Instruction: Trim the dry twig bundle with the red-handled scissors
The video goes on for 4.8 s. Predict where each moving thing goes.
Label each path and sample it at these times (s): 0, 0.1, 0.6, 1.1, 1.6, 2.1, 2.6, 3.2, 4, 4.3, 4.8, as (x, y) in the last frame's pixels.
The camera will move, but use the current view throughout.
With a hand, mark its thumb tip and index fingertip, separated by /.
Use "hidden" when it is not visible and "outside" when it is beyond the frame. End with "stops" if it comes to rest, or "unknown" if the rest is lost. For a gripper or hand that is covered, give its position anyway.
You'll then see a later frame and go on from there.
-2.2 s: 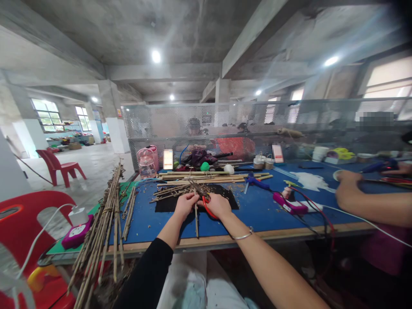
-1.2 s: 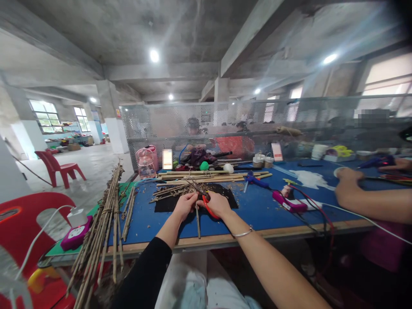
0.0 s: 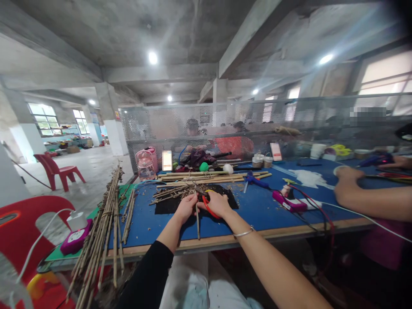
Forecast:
right hand: (199, 202)/(207, 198) (199, 202)/(207, 198) (199, 203)/(208, 203) (200, 201)/(208, 199) (196, 200)/(203, 197) (197, 199)/(206, 200) (195, 199)/(202, 203) (195, 199)/(205, 201) (197, 199)/(206, 205) (197, 202)/(204, 207) (194, 201)/(203, 207)

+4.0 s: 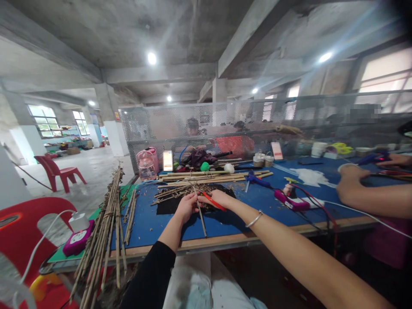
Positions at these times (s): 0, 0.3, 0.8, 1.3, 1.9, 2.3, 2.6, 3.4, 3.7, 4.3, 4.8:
thin dry twig: (200, 209) (199, 208) (200, 209) (201, 210) (200, 210) (200, 211) (199, 210) (199, 208) (199, 208) (200, 209) (192, 204)
left hand: (200, 196)/(201, 193) (199, 194)/(201, 196) (201, 196)/(202, 199) (201, 196)/(202, 200) (201, 196)/(201, 199) (201, 197)/(203, 198) (202, 197)/(202, 199) (199, 194)/(200, 197) (200, 195)/(201, 195) (200, 195)/(201, 196) (193, 191)/(193, 193)

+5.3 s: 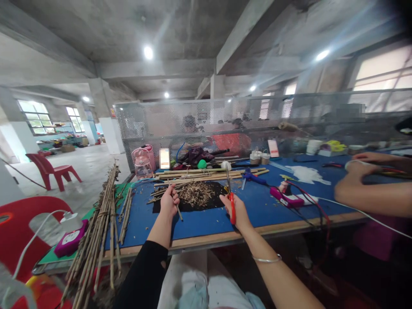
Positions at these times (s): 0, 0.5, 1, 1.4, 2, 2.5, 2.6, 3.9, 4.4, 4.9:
red and yellow handled scissors: (230, 196) (220, 200) (224, 199) (210, 196) (214, 189) (210, 194) (212, 191) (207, 177) (222, 181) (217, 183)
thin dry twig: (174, 198) (180, 199) (183, 196) (198, 202) (199, 208) (198, 205) (198, 205) (185, 187) (188, 189) (189, 193)
left hand: (173, 186)/(175, 185) (181, 186)/(182, 184) (190, 189)/(190, 189) (205, 191)/(204, 198) (205, 191)/(205, 199) (208, 192)/(205, 200) (208, 190)/(205, 200) (184, 176)/(186, 179) (189, 180)/(191, 181) (191, 184)/(192, 185)
right hand: (221, 197)/(225, 202) (214, 203)/(221, 204) (217, 201)/(220, 202) (207, 191)/(212, 203) (215, 185)/(219, 196) (208, 189)/(212, 200) (212, 187)/(216, 198) (203, 181)/(207, 173) (216, 183)/(220, 183) (210, 185)/(214, 187)

